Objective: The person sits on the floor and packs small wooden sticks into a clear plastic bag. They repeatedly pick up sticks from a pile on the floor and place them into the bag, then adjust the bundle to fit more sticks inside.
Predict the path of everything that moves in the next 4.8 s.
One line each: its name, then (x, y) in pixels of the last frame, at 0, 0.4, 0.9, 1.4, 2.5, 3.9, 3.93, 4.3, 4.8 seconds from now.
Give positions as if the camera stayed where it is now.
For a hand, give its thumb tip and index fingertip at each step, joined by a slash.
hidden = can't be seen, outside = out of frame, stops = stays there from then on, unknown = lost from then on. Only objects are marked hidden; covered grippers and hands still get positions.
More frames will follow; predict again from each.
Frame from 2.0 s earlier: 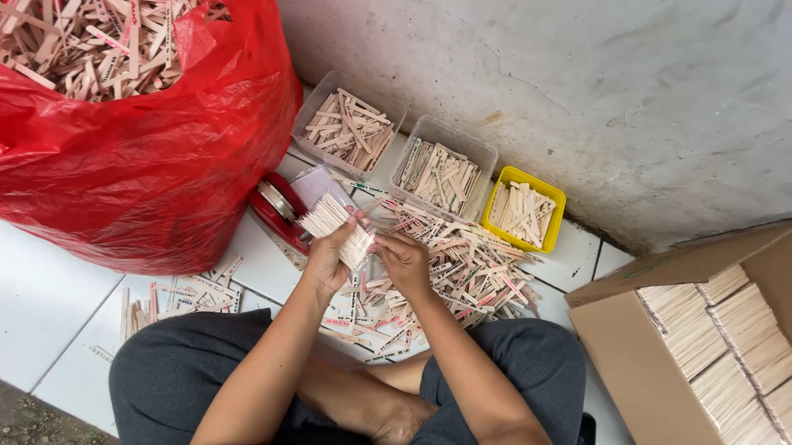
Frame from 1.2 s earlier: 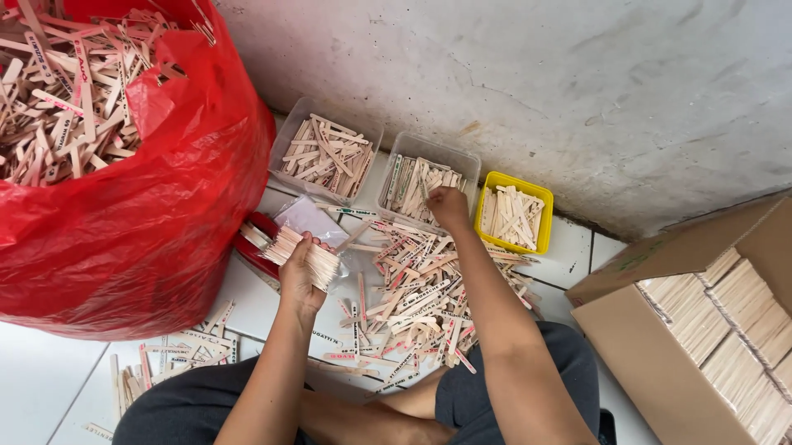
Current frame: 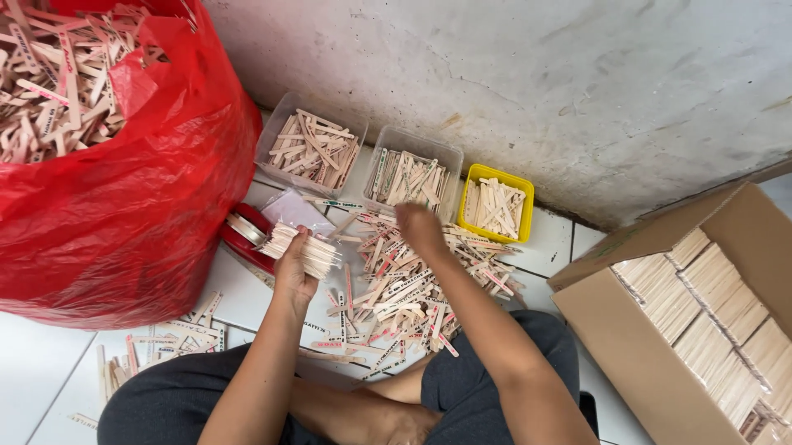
clear plastic bag of wooden sticks: (304, 251) (300, 249) (303, 250) (307, 251) (306, 254) (320, 256) (320, 255) (330, 257) (331, 257)
small bunch of printed wooden sticks: hidden hidden hidden hidden (375, 237) (369, 230) (369, 230) (359, 242) (356, 245)
left hand: (305, 228)/(303, 229) (303, 226)/(301, 228) (306, 227)/(304, 227) (308, 228)/(305, 227) (311, 235)/(309, 234) (328, 240)/(323, 233) (329, 240)/(323, 233) (348, 243)/(339, 235) (348, 242)/(336, 233)
right hand: (395, 220)/(394, 214) (406, 204)/(409, 201) (409, 194)/(412, 195) (386, 265)/(362, 261) (381, 244)/(378, 236) (370, 237)/(365, 243) (372, 235)/(363, 243) (366, 243)/(367, 258) (359, 241)/(359, 258)

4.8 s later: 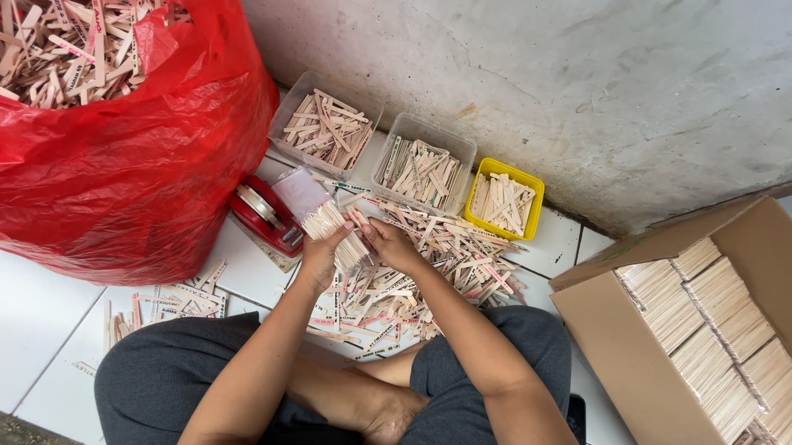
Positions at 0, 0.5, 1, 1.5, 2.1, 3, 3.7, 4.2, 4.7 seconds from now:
clear plastic bag of wooden sticks: (335, 235) (333, 230) (332, 228) (331, 228) (328, 229) (326, 240) (323, 240) (320, 231) (316, 228)
small bunch of printed wooden sticks: (361, 225) (356, 226) (360, 234) (362, 239) (370, 233) (363, 223) (363, 227) (390, 220) (361, 237)
left hand: (354, 222)/(343, 212) (353, 222)/(340, 211) (359, 222)/(345, 213) (356, 221)/(342, 214) (345, 216)/(331, 211) (340, 217)/(345, 223) (335, 217)/(339, 223) (328, 208)/(325, 208) (326, 210)/(312, 203)
right hand: (364, 221)/(363, 238) (362, 227)/(349, 218) (361, 235)/(355, 218) (358, 235)/(359, 221) (364, 230)/(362, 220) (360, 219)/(388, 183) (353, 230)/(352, 225) (393, 224)/(387, 240) (364, 243)/(364, 256)

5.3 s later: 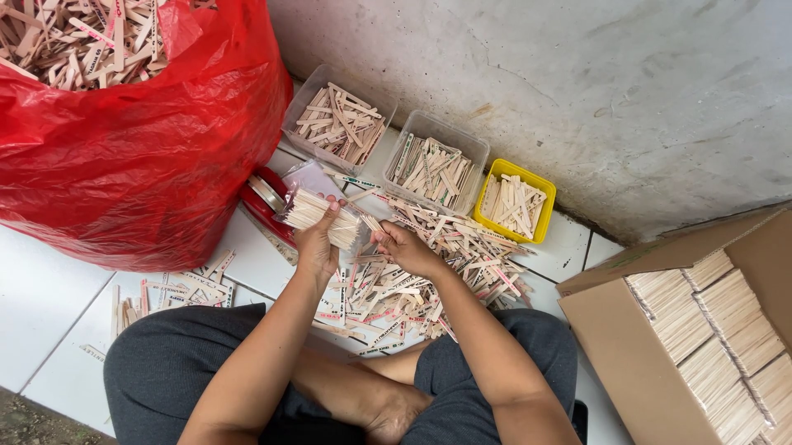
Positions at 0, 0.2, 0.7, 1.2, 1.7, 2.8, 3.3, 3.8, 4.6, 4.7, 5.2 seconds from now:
clear plastic bag of wooden sticks: (324, 219) (324, 219) (322, 218) (318, 217) (313, 211) (327, 213) (344, 224) stops
left hand: (340, 204)/(324, 195) (341, 206)/(324, 195) (343, 214)/(332, 201) (345, 211)/(327, 198) (337, 207)/(318, 190) (357, 219)/(339, 198) (369, 238)/(356, 225) (355, 223)/(350, 214) (359, 219)/(357, 215) (357, 221)/(354, 218) (359, 216)/(363, 222)
right hand: (377, 232)/(373, 243) (375, 229)/(370, 240) (368, 235)/(370, 249) (368, 236)/(358, 225) (370, 234)/(363, 228) (367, 233)/(370, 227) (379, 236)/(383, 225) (378, 251)/(374, 229) (367, 236)/(372, 225) (365, 242)/(368, 223) (350, 261)/(359, 222)

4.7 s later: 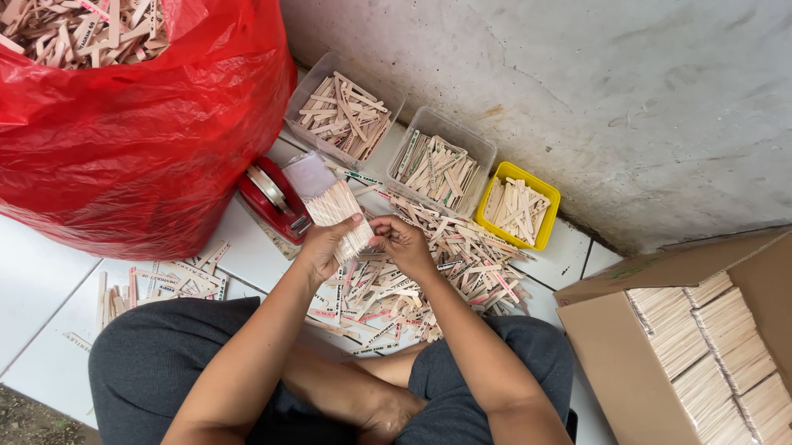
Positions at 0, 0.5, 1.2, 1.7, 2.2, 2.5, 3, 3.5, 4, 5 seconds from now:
clear plastic bag of wooden sticks: (339, 218) (343, 219) (345, 219) (331, 215) (325, 211) (334, 213) (337, 201) (340, 200) (339, 199) (333, 201)
wooden stick with red print: hidden hidden hidden hidden (401, 204) (415, 221) hidden hidden hidden hidden
wooden stick with dark lettering: hidden hidden hidden hidden hidden hidden hidden (420, 143) (429, 141) (381, 232)
left hand: (360, 220)/(356, 216) (362, 215)/(366, 222) (362, 220)/(366, 224) (342, 217)/(334, 214) (334, 214)/(321, 208) (344, 199)/(342, 200) (339, 189)/(345, 192) (341, 188)/(346, 190) (340, 185)/(345, 188) (339, 204)/(340, 190)
right hand: (368, 243)/(372, 223) (351, 263)/(363, 223) (355, 244)/(364, 225) (385, 231)/(380, 211) (406, 223)/(405, 211) (414, 214)/(410, 207) (428, 175)/(436, 170) (408, 156)/(415, 160) (415, 155)/(416, 156) (401, 241)/(399, 234)

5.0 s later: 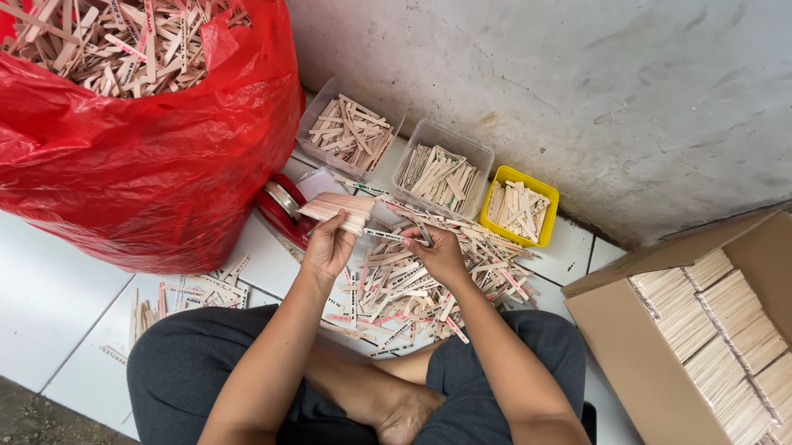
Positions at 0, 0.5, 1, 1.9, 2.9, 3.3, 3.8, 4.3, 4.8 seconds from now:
clear plastic bag of wooden sticks: (339, 211) (338, 210) (335, 210) (338, 210) (363, 218) (330, 212) (334, 213) stops
wooden stick with dark green lettering: (424, 234) (427, 232) (418, 235) (416, 245) (400, 234) (392, 221) (376, 230) stops
left hand: (345, 213)/(345, 201) (345, 214)/(343, 200) (346, 214)/(340, 199) (373, 229)/(337, 202) (368, 232)/(367, 226) (350, 211)/(342, 213) (359, 215)/(347, 213) (361, 214)/(347, 213) (368, 212)/(350, 208)
right hand: (404, 242)/(402, 235) (404, 241)/(404, 233) (400, 244)/(398, 237) (400, 241)/(395, 237) (364, 251)/(394, 242) (396, 230)/(389, 242) (384, 246)/(373, 230) (389, 245)/(375, 229) (382, 245)/(376, 226)

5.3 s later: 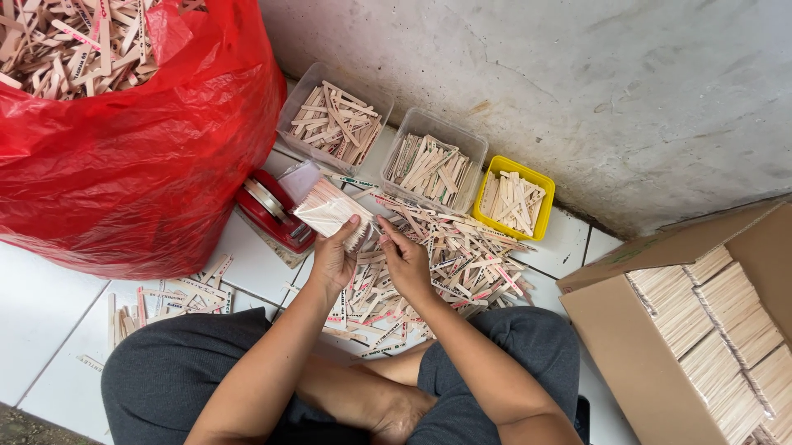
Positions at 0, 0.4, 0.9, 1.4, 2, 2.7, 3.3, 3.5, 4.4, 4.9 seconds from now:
clear plastic bag of wooden sticks: (333, 214) (337, 215) (341, 219) (329, 214) (336, 212) (342, 216) (355, 225) (350, 224) (336, 213) (340, 217)
left hand: (361, 216)/(347, 210) (363, 223)/(350, 217) (366, 221)/(358, 218) (337, 214)/(350, 204) (375, 231)/(360, 208) (375, 233)/(357, 215) (382, 230)/(372, 216) (370, 236)/(368, 230) (342, 208)/(348, 205) (339, 208)/(354, 203)
right hand: (385, 244)/(378, 220) (379, 249)/(372, 211) (383, 234)/(375, 216) (378, 237)/(368, 222) (387, 235)/(384, 229) (384, 236)/(385, 234) (385, 239)/(385, 203) (375, 244)/(377, 222) (377, 233)/(380, 234) (379, 221)/(378, 223)

